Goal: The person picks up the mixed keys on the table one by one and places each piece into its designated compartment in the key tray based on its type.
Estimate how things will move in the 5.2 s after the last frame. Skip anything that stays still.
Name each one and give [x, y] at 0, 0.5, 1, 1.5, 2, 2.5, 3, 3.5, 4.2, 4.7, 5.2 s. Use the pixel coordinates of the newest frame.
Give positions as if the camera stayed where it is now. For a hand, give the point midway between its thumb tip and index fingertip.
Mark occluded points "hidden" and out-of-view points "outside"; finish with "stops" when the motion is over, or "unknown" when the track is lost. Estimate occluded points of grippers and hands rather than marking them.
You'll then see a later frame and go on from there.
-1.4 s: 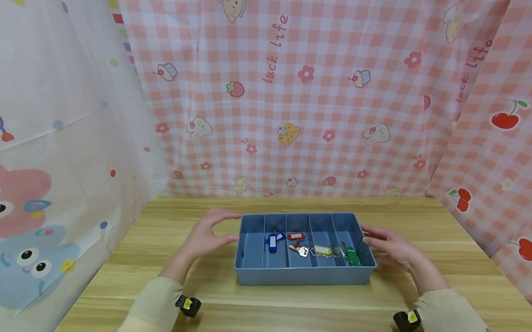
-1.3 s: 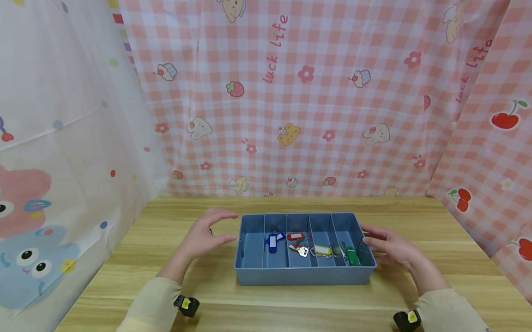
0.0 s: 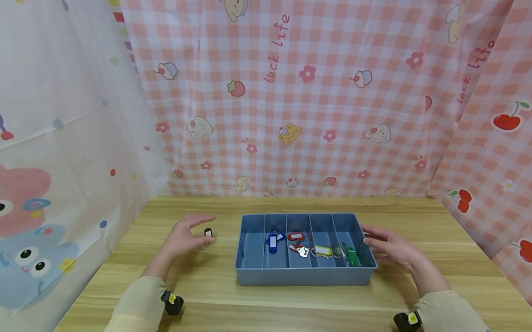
left hand: [216, 225] [214, 232] [213, 235] [212, 237] [213, 238] [212, 240] [211, 240] [211, 240] [210, 236] [210, 233] [209, 229]

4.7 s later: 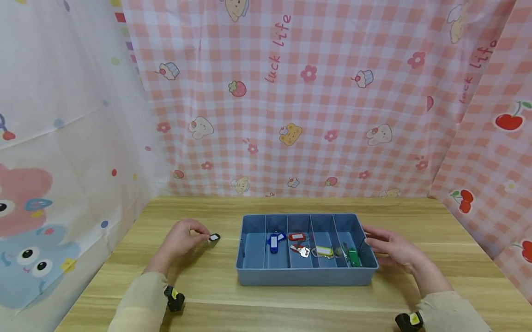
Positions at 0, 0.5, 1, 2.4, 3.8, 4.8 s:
black key tag with white label: [214, 238] [211, 241] [214, 236] [230, 216] [251, 231] [254, 238]
left hand: [211, 233] [210, 229] [214, 223] [228, 204] [251, 218] [254, 226]

